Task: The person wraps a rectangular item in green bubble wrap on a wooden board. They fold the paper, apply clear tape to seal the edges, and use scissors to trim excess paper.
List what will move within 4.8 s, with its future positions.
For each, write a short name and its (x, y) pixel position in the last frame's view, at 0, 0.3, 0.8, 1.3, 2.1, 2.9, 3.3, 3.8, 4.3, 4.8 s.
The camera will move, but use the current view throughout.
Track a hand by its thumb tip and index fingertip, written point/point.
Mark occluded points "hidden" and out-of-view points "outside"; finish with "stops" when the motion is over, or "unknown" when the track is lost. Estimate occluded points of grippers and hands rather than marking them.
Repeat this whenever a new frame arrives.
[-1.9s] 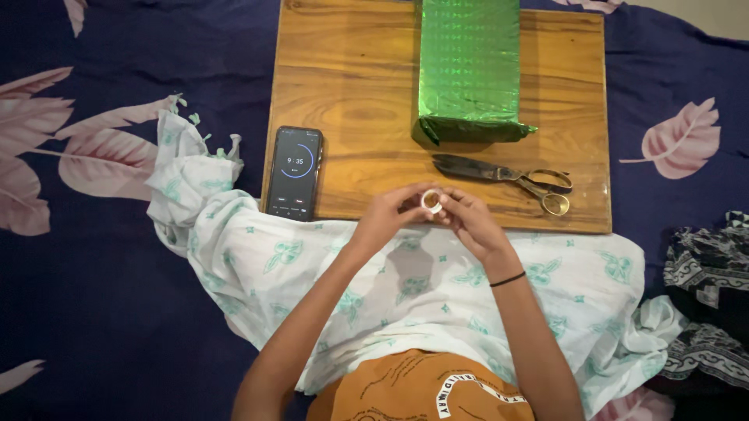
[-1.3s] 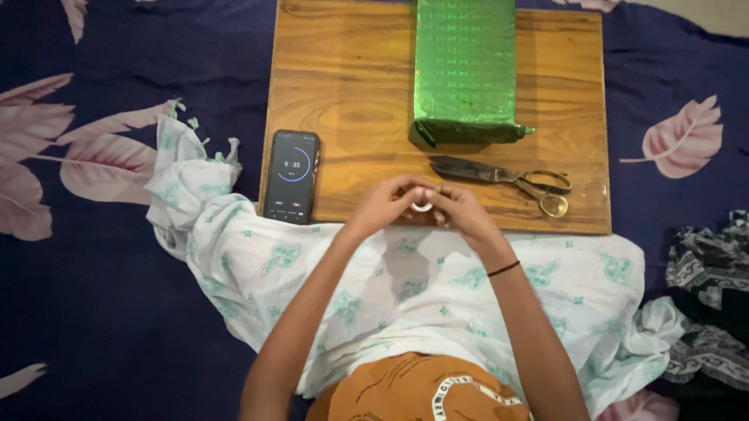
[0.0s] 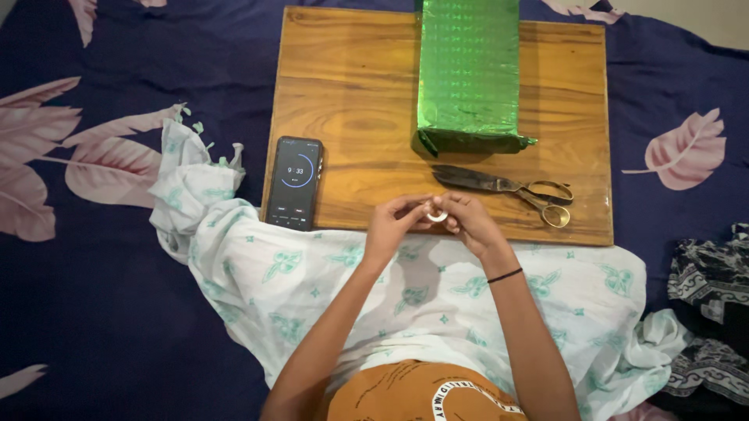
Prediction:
small roll of clear tape: (437, 212) (436, 213) (441, 187) (446, 197) (450, 209) (449, 213) (447, 210) (448, 206) stops
left hand: (423, 207)/(429, 196) (429, 207)/(438, 196) (433, 188)/(435, 175) (447, 206)/(449, 182) (444, 214)/(450, 192) (436, 200)/(435, 197) (435, 202)/(434, 201) (432, 196)/(434, 194) stops
right hand: (440, 199)/(438, 207) (440, 201)/(437, 208) (453, 189)/(443, 189) (457, 194)/(448, 195) (458, 199)/(450, 208) (451, 200)/(444, 211) (449, 199)/(442, 209) (449, 196)/(445, 203) stops

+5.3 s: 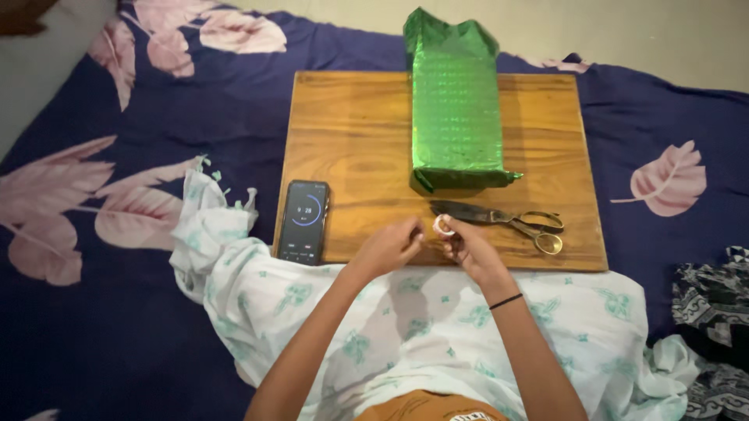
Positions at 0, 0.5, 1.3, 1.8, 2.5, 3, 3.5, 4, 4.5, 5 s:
small roll of clear tape: (444, 226) (434, 231) (425, 226) (393, 231) (393, 228) (393, 225) (383, 233) (378, 244) (373, 255) (373, 255)
scissors with brass handles: (501, 218) (501, 218) (501, 218) (502, 227) (450, 238) (438, 230) (417, 246) (415, 238) (423, 240) (428, 262)
left hand: (421, 237)/(417, 231) (418, 219)/(408, 211) (408, 216)/(419, 200) (393, 219)/(399, 204) (393, 230)/(400, 205) (379, 178)/(373, 177) (390, 174)/(382, 179) (407, 191)/(390, 197) (388, 181)/(377, 189) (379, 170)/(398, 180)
right hand: (450, 219)/(444, 225) (438, 229)/(430, 218) (455, 228)/(446, 232) (537, 255)/(528, 220) (454, 275)/(480, 239) (442, 259)/(462, 238) (426, 272)/(421, 266) (425, 263)/(419, 264) (432, 265)/(426, 269) (424, 292)/(434, 280)

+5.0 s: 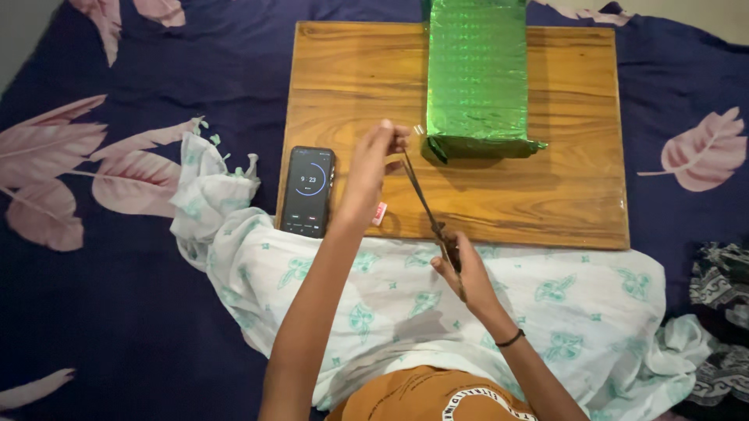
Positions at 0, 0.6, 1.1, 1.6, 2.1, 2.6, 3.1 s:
scissors with brass handles: (437, 228) (437, 214) (443, 201) (442, 200) (456, 200) stops
piece of clear tape: (417, 130) (415, 143) (422, 148) (422, 149) hidden hidden hidden
left hand: (385, 123)/(406, 135) (409, 146)/(398, 118) (422, 152)/(409, 128) (421, 157)/(416, 139) (411, 146)/(407, 121) (431, 182)/(425, 174) (431, 176)/(428, 178)
right hand: (430, 258)/(442, 244) (428, 243)/(441, 230) (434, 229)/(446, 220) (432, 229)/(443, 223) (445, 228)/(467, 215) (457, 235)/(479, 216) (474, 242)/(480, 204)

